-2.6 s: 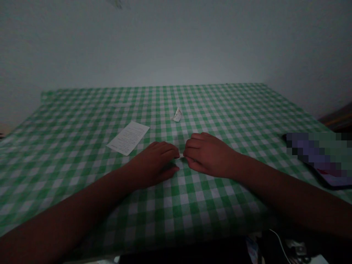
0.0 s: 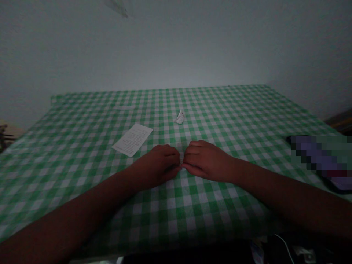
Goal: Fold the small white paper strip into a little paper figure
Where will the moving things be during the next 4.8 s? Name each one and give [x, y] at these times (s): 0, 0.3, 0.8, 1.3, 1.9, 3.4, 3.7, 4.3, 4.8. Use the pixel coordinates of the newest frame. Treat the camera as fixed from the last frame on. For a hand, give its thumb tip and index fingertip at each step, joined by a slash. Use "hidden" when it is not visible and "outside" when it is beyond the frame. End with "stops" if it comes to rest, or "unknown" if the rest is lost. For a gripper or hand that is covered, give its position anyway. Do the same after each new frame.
small folded white paper: [181, 163] [181, 161] [179, 158] [177, 161] [177, 159] [174, 160] stops
left hand: [180, 168]/[179, 169] [177, 165]/[181, 159] [174, 164]/[184, 154] [177, 167]/[180, 160] [169, 161]/[175, 154] [171, 158]/[173, 159] [171, 158]/[172, 158] [171, 159]/[172, 159] [168, 160]/[173, 162]
right hand: [183, 167]/[185, 166] [185, 167]/[187, 166] [185, 160]/[187, 161] [183, 162]/[179, 162] [185, 169]/[175, 163] [186, 171]/[173, 165] stops

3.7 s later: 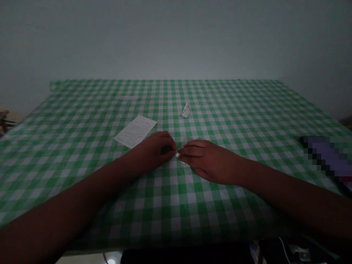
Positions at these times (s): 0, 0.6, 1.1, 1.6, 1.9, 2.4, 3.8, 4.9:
small folded white paper: [178, 155] [177, 156] [177, 157] [182, 156] [183, 150] [182, 149] [184, 151] [186, 152]
left hand: [175, 153]/[176, 153] [175, 154]/[176, 154] [172, 155]/[176, 157] [172, 157]/[180, 156] [173, 155]/[180, 154] [178, 151]/[183, 145] [181, 155]/[182, 156] [183, 154]/[185, 155]
right hand: [191, 167]/[177, 161] [190, 168]/[177, 162] [190, 169]/[176, 163] [187, 163]/[176, 159] [191, 155]/[181, 154] [194, 152]/[183, 155] [192, 154]/[185, 156] [187, 155]/[187, 153]

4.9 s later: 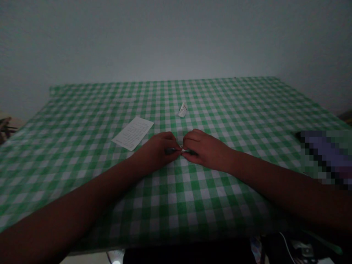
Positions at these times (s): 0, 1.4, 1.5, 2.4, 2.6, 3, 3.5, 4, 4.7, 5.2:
small folded white paper: [183, 151] [174, 148] [175, 151] [180, 147] [182, 146] [185, 150] [186, 153] [188, 151] [188, 152] [183, 152]
left hand: [180, 153]/[182, 154] [180, 154]/[178, 144] [178, 152]/[177, 144] [178, 149]/[178, 148] [179, 149]/[179, 150] [180, 151]/[181, 150] [177, 152]/[181, 152] [170, 145]/[175, 144] [175, 164]/[186, 158] [177, 164]/[187, 158]
right hand: [183, 155]/[184, 153] [182, 152]/[180, 150] [183, 151]/[181, 149] [183, 149]/[185, 151] [184, 149]/[186, 150] [186, 146]/[188, 149] [188, 150]/[191, 152] [191, 145]/[193, 148] [192, 143]/[190, 145] [193, 152]/[190, 152]

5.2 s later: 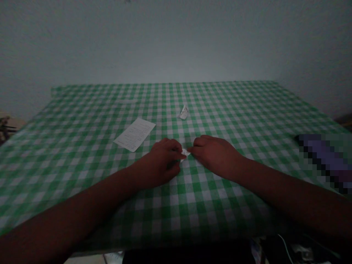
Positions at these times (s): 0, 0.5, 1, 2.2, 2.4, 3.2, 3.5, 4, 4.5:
left hand: [178, 165]/[188, 160] [174, 165]/[185, 161] [174, 167]/[185, 162] [173, 170]/[185, 163] stops
right hand: [195, 154]/[191, 154] [192, 153]/[188, 153] [193, 155]/[188, 155] [187, 150]/[188, 151] [191, 145]/[191, 147] [192, 142]/[195, 143] [192, 146]/[191, 145] [187, 150]/[189, 147] [190, 150]/[188, 148]

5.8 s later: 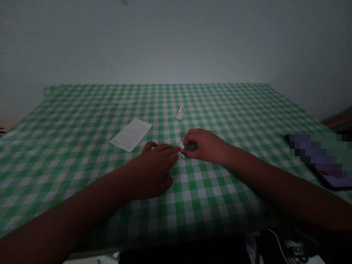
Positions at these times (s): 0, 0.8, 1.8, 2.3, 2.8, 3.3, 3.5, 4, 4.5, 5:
left hand: [166, 175]/[177, 166] [166, 175]/[178, 166] [166, 171]/[178, 164] [165, 171]/[178, 165] [165, 171]/[176, 167] [168, 168]/[175, 166] [167, 169]/[172, 170] [172, 162]/[174, 164] [178, 157]/[178, 153] [174, 151]/[176, 148]
right hand: [183, 152]/[184, 147] [185, 156]/[183, 148] [184, 154]/[184, 148] [183, 153]/[184, 148] [184, 148]/[184, 148] [185, 146]/[185, 148] [184, 144]/[186, 146] [185, 141]/[182, 142] [185, 147]/[184, 147] [182, 149]/[182, 149]

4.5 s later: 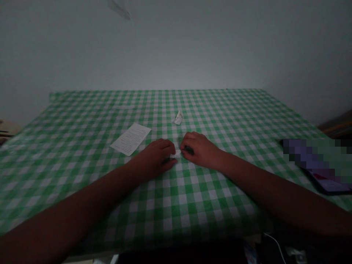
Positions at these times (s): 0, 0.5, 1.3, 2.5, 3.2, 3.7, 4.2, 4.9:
small folded white paper: [176, 154] [175, 152] [171, 147] [175, 150] [176, 151] [180, 157] [177, 154] [175, 158]
left hand: [176, 161]/[176, 157] [172, 155]/[174, 152] [172, 151]/[173, 146] [173, 154]/[172, 152] [174, 150]/[174, 149] [176, 155]/[176, 155] [174, 150]/[174, 153] [173, 156]/[174, 156]
right hand: [183, 151]/[182, 151] [180, 153]/[180, 153] [172, 164]/[170, 145] [175, 155]/[176, 150] [176, 151]/[180, 149] [178, 150]/[183, 150] [180, 150]/[181, 150] [176, 157]/[177, 158]

